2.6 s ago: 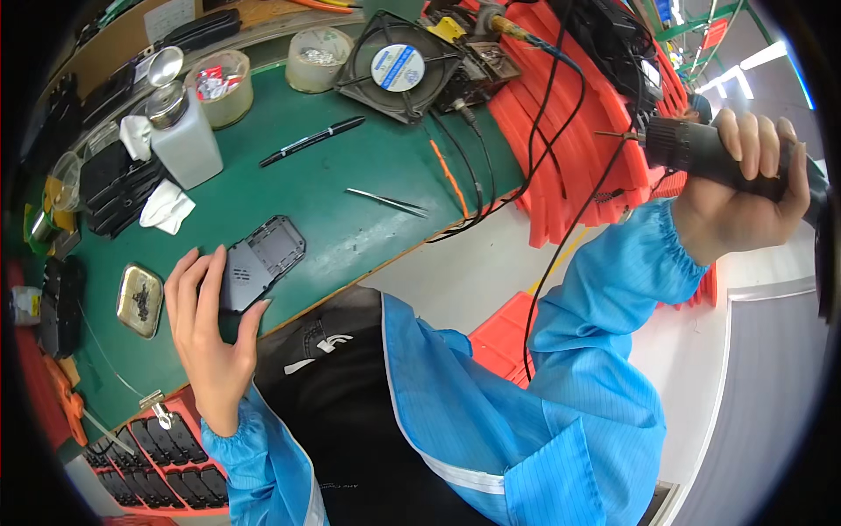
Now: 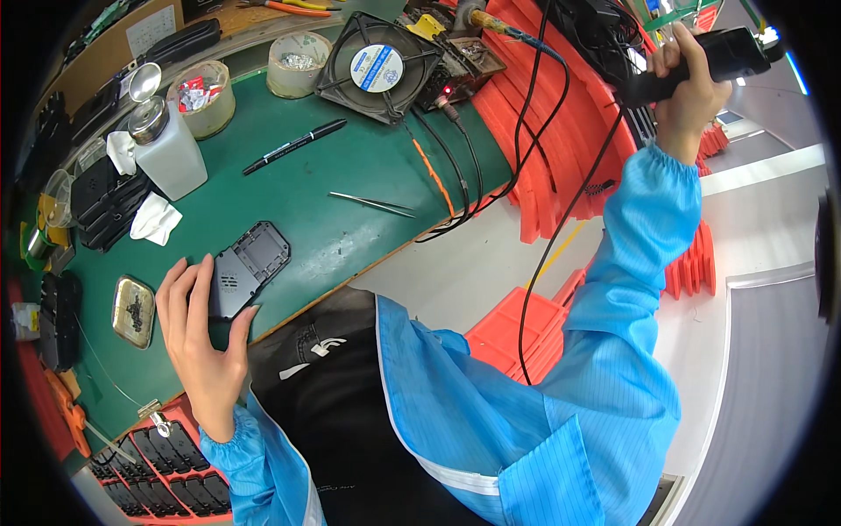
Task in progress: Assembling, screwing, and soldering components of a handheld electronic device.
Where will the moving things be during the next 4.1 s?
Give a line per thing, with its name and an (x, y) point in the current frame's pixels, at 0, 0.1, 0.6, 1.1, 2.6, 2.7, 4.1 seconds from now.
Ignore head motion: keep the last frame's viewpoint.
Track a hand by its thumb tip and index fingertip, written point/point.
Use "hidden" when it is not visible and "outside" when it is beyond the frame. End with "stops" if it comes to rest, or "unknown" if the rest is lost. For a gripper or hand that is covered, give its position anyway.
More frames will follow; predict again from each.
black electric screwdriver: (696, 68) (695, 77) (658, 86) (489, 44) (81, 245) (80, 243) (164, 253)
right hand: (677, 28)/(678, 36) (679, 39)/(682, 41) (744, 57)/(714, 21) unknown

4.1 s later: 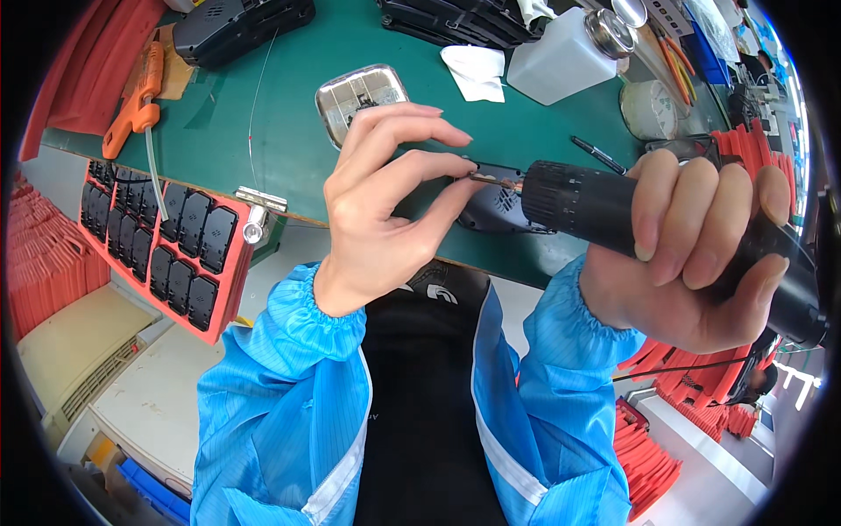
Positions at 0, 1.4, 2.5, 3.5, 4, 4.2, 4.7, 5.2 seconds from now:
black electric screwdriver: (677, 230) (712, 240) (683, 188) (690, 166) (679, 173) (678, 169) (647, 95) (628, 91)
left hand: (455, 185)/(460, 168) (475, 233)/(496, 163) (486, 236)/(497, 166) (489, 235)/(502, 168) (491, 236)/(501, 168) (489, 234)/(500, 166) (486, 237)/(510, 169) (493, 224)/(505, 172)
right hand: (774, 306)/(777, 205) (776, 294)/(785, 206) (756, 218)/(739, 103) (776, 292)/(699, 69) (747, 219)/(695, 73) (720, 186)/(692, 74) (743, 62)/outside (707, 62)/outside

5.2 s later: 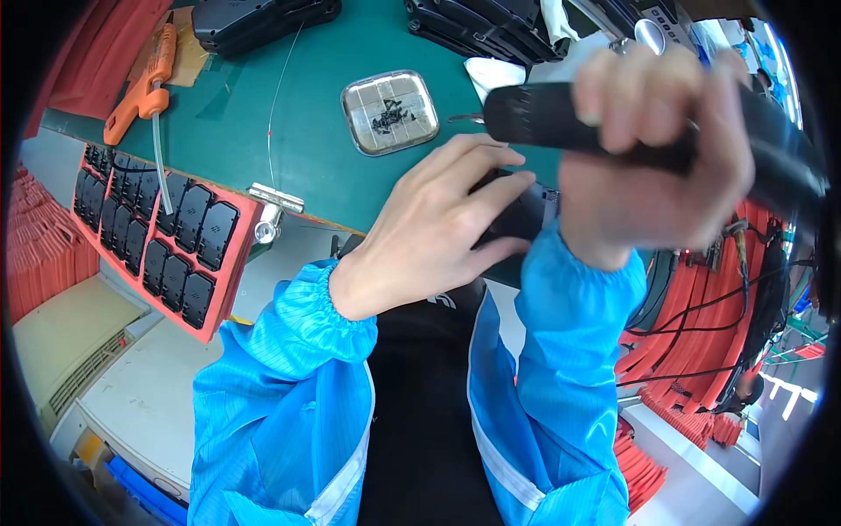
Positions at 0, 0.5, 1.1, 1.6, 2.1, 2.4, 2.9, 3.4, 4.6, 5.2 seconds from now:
black electric screwdriver: (657, 129) (685, 233) (687, 243) (675, 249) (686, 286) (680, 284) (673, 280) (679, 289) (687, 235) (678, 243)
left hand: (503, 232)/(519, 184) (488, 191)/(487, 173) (481, 192)/(488, 179) (473, 197)/(477, 186) (489, 233)/(524, 168) (489, 236)/(523, 171) (489, 233)/(520, 174) (499, 236)/(531, 175) (489, 193)/(484, 176) (483, 191)/(488, 180)
right hand: (725, 111)/(674, 50) (767, 290)/(774, 222) (760, 300)/(772, 233) (747, 301)/(766, 226) (721, 330)/(750, 251) (699, 297)/(726, 223) (655, 267)/(693, 219) (712, 296)/(738, 229) (780, 300)/(786, 237) (757, 303)/(773, 234)

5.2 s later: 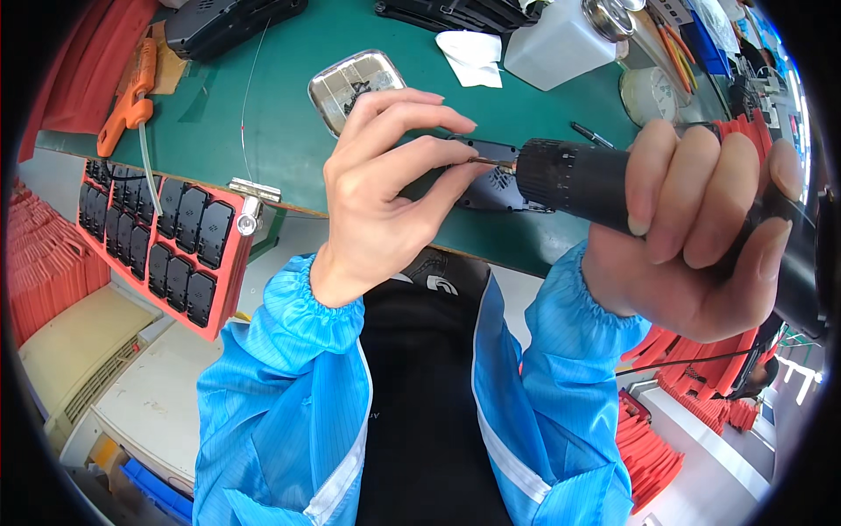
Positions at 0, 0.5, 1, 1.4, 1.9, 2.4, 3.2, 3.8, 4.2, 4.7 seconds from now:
black electric screwdriver: (677, 204) (695, 217) (721, 188) (716, 186) (714, 186) (642, 55) (686, 168) (679, 203) (683, 209) (718, 248)
black handheld electronic device: (493, 178) (502, 176) (510, 178) (510, 179) (507, 178) (502, 179) (496, 180) (496, 180) (496, 180) (507, 178)
left hand: (464, 167)/(466, 155) (479, 184)/(492, 141) (481, 213)/(497, 143) (480, 215)/(495, 142) (480, 215)/(495, 143) (483, 215)/(507, 145) (469, 172)/(464, 149) (452, 168)/(458, 154) (473, 181)/(480, 142) (476, 209)/(496, 142)
right hand: (778, 278)/(791, 186) (758, 257)/(788, 179) (734, 165)/(740, 115) (721, 162)/(721, 118) (704, 154)/(711, 117) outside unknown

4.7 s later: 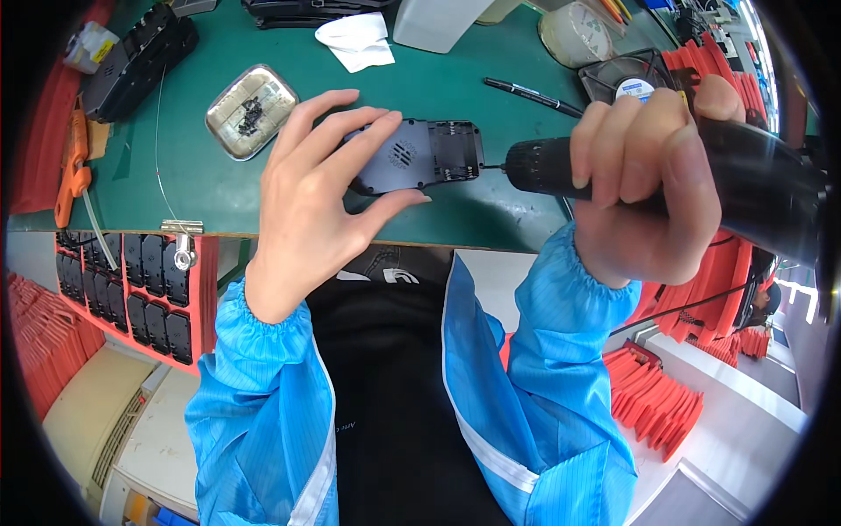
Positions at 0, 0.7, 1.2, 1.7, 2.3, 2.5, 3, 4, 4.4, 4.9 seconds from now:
black electric screwdriver: (670, 175) (662, 152) (681, 140) (569, 27) (569, 27) (569, 27) (569, 27) (583, 6) (671, 89) (621, 57)
black handheld electronic device: (415, 154) (416, 155) (412, 157) (407, 149) (434, 178) (441, 183) (439, 194) (459, 170) (455, 167) (452, 167)
left hand: (396, 194)/(396, 120) (399, 196)/(395, 118) (396, 195)/(396, 116) (388, 187)/(391, 117) (313, 163)/(353, 144) (363, 184)/(377, 146) (378, 202)/(387, 149) (424, 212)/(453, 157) (431, 207)/(447, 155) (437, 205)/(441, 155)
right hand: (703, 158)/(704, 57) (625, 111)/(638, 51) (688, 129)/(690, 63) (559, 79)/(612, 41) (461, 223)/(489, 192) (486, 204)/(515, 177) (481, 200)/(501, 175) outside (780, 127)/outside (782, 203)/outside

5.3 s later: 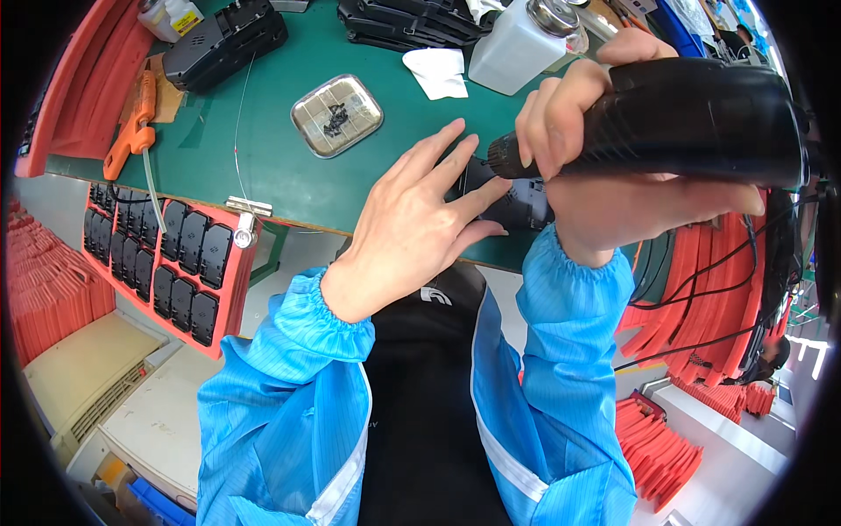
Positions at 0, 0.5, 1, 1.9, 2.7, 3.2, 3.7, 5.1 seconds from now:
black electric screwdriver: (644, 125) (640, 116) (635, 123) (665, 81) (662, 58) stops
black handheld electronic device: (505, 196) (504, 195) (503, 196) (509, 196) (505, 214) (505, 218) (500, 203) (351, 161)
left hand: (486, 230)/(501, 186) (488, 229)/(499, 185) (487, 228)/(499, 184) (475, 231)/(510, 153) (459, 218)/(484, 163) (474, 223)/(480, 171) (531, 290)/(489, 112) (357, 184)/(347, 69)
right hand: (750, 256)/(607, 35) (769, 249)/(605, 20) (578, 82)/(599, 62) (642, 45)/(663, 45) (551, 225)/(570, 201) (548, 227)/(571, 203) (506, 213)/(488, 192) (507, 208)/(489, 232)

